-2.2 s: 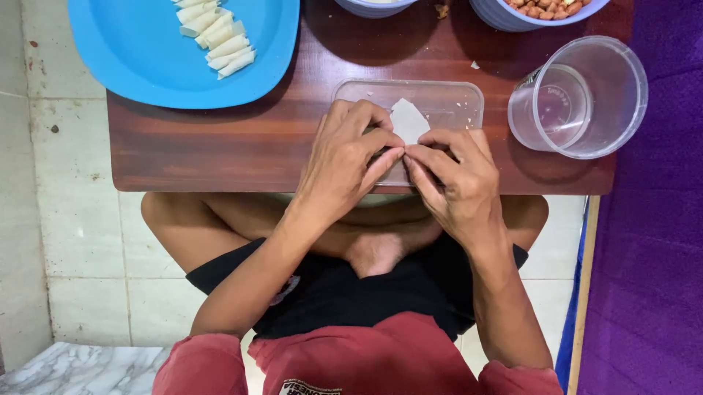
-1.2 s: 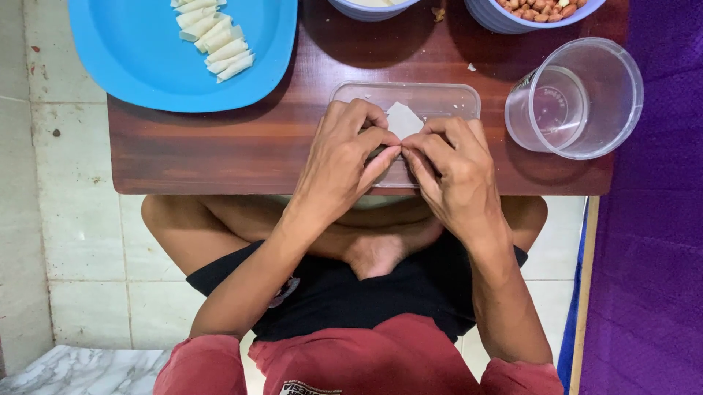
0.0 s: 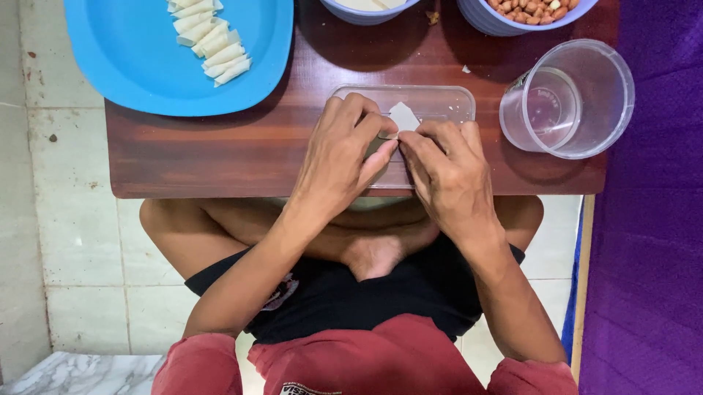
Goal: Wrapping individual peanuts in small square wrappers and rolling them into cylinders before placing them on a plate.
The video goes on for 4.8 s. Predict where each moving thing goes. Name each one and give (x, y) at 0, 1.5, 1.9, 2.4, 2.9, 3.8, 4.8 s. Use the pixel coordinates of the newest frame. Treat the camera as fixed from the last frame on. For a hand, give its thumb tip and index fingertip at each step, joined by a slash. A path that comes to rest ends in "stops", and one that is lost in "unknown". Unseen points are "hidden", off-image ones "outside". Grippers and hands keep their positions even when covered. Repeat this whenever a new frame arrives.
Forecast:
small white wrapper roll: (402, 121) (397, 120) (386, 121) (384, 130) (379, 122) (397, 127) (506, 111)
left hand: (398, 139)/(392, 133) (382, 122)/(384, 102) (358, 110)/(369, 88) (382, 133)/(387, 111) (382, 128)/(378, 120) (405, 134)/(395, 130) (499, 119)/(508, 112)
right hand: (405, 142)/(400, 138) (400, 123)/(395, 123) (396, 116)/(396, 121) (392, 124)/(382, 141) (403, 122)/(389, 113) (495, 128)/(485, 110) (584, 140)/(534, 116)

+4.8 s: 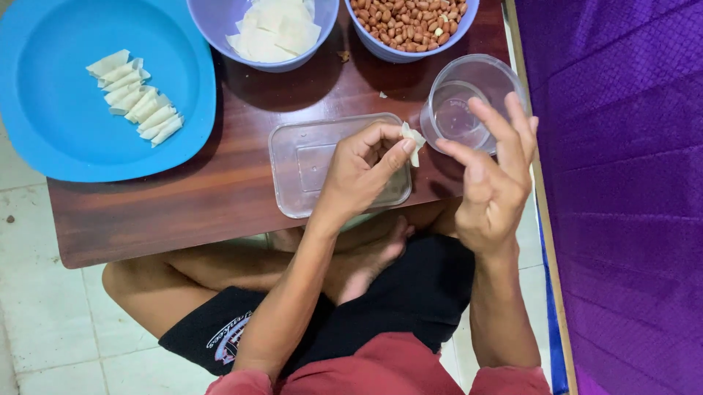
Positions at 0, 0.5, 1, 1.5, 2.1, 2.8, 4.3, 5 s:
small white wrapper roll: (413, 143) (411, 144) (412, 146) (415, 152) (413, 150) (406, 154) (409, 175) (339, 188)
left hand: (408, 151)/(415, 143) (411, 152)/(415, 147) (409, 154)/(414, 149) (413, 160)/(418, 155) (412, 158)/(414, 153) (413, 168)/(403, 157) (418, 194)/(405, 161) (346, 196)/(346, 182)
right hand: (471, 163)/(434, 145) (438, 168)/(418, 140) (437, 163)/(432, 140) (419, 157)/(426, 152) (430, 156)/(422, 147) (416, 171)/(409, 156) (412, 183)/(411, 177) (356, 188)/(354, 184)

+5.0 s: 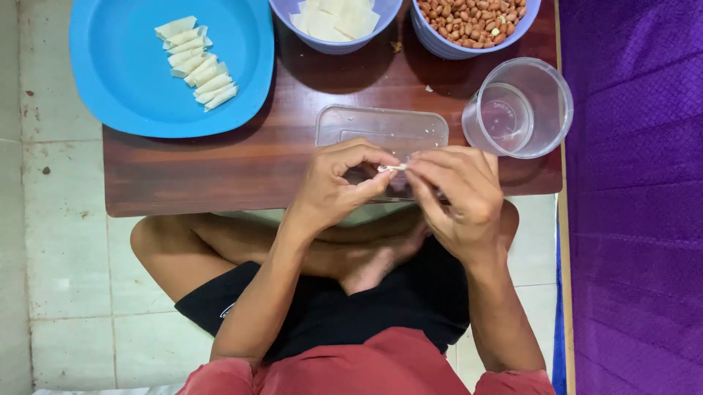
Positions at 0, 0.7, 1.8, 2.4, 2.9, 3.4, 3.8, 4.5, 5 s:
small white wrapper roll: (392, 168) (371, 172) (304, 168) (127, 28) (146, 27) (157, 46) stops
purple bowl of wrappers: (335, 13) (335, 13) (335, 13) (335, 13) (335, 13) (335, 13) (335, 13) (324, 11) (337, 37)
left hand: (395, 178)/(396, 164) (373, 180)/(374, 170) (300, 174)/(299, 166) (117, 39)/(111, 19) (112, 39)/outside (103, 34)/outside (200, 66)/(205, 35) (314, 102)/(315, 96) (315, 78)/(324, 63)
right hand: (407, 171)/(407, 166) (380, 172)/(377, 161) (307, 161)/(308, 161) (143, 28)/(134, 22) (153, 11)/(150, 11) (142, 4)/(132, 0) (261, 28)/(238, 8) (355, 88)/(335, 70) (355, 136)/(338, 128)

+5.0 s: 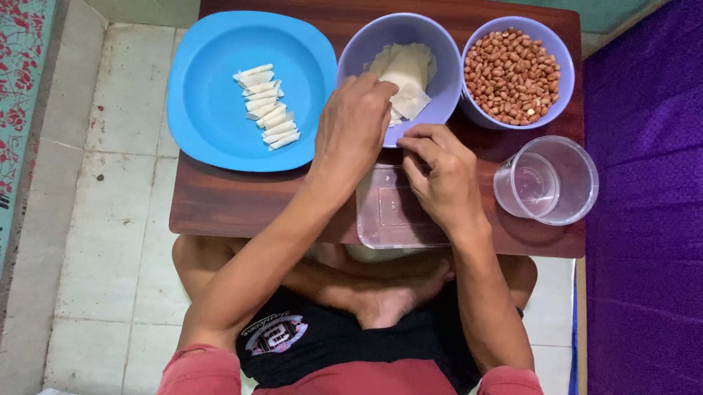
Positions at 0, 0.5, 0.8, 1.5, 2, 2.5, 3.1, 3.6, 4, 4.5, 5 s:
thin white wrapper sheet: hidden hidden (402, 95) (400, 94) (387, 95) (404, 116) (409, 176) (408, 173) (413, 184) (408, 175) (413, 171)
purple bowl of wrappers: (399, 80) (394, 83) (395, 82) (395, 81) (394, 79) (411, 62) stops
left hand: (385, 104)/(394, 93) (385, 94)/(387, 73) (389, 93)/(387, 89) (394, 101)/(390, 74) (395, 90)/(386, 91) (385, 130)/(392, 101) (407, 168)/(409, 163) (399, 163)/(404, 157) (391, 157)/(412, 151) (402, 174)/(402, 140) (405, 177)/(404, 139)
right hand: (408, 155)/(397, 145) (405, 162)/(398, 147) (409, 160)/(400, 147) (409, 159)/(402, 144) (411, 155)/(403, 140) (453, 129)/(446, 105) (427, 182)/(432, 172) (423, 178)/(428, 163) (428, 181)/(429, 173) (428, 180)/(439, 165) (432, 178)/(440, 160)

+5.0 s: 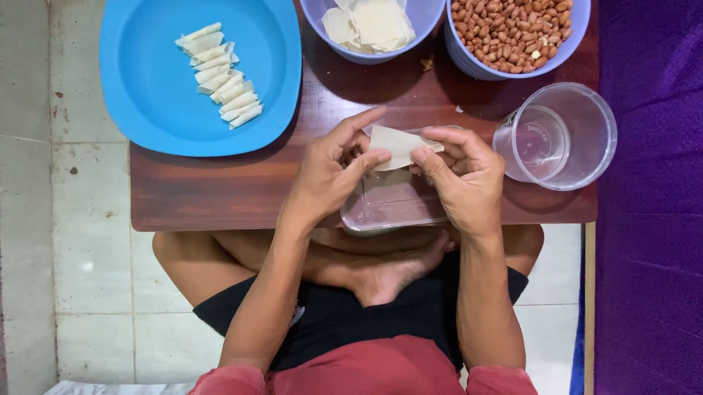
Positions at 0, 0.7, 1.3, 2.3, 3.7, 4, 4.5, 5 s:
thin white wrapper sheet: (398, 147) (409, 169) (393, 165) (403, 158) (396, 160) (399, 160) (396, 151) (392, 145)
left hand: (389, 156)/(384, 110) (400, 183)/(406, 133) (393, 153)/(394, 151) (390, 148)/(382, 178) (389, 153)/(397, 145) (393, 164)/(399, 149) (381, 146)/(385, 122) (365, 129)/(372, 100)
right hand: (420, 152)/(429, 130) (426, 149)/(443, 117) (399, 168)/(397, 161) (418, 146)/(417, 140) (408, 152)/(409, 141) (411, 148)/(407, 148) (414, 147)/(416, 143) (405, 153)/(413, 134)

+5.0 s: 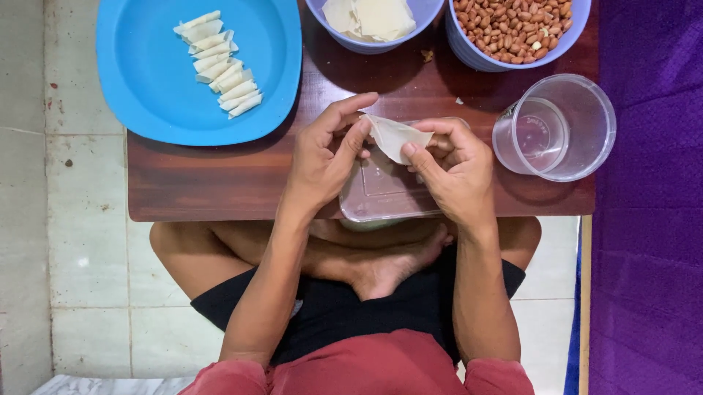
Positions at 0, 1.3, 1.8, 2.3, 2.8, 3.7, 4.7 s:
left hand: (369, 121)/(376, 92) (382, 136)/(371, 85) (373, 127)/(378, 128) (384, 147)/(385, 151) (386, 147)/(390, 148) (380, 138)/(382, 163) (386, 143)/(374, 160)
right hand: (408, 146)/(416, 127) (413, 138)/(413, 134) (410, 148)/(415, 139) (398, 156)/(407, 157) (406, 148)/(402, 157) (423, 121)/(412, 119) (403, 135)/(407, 116)

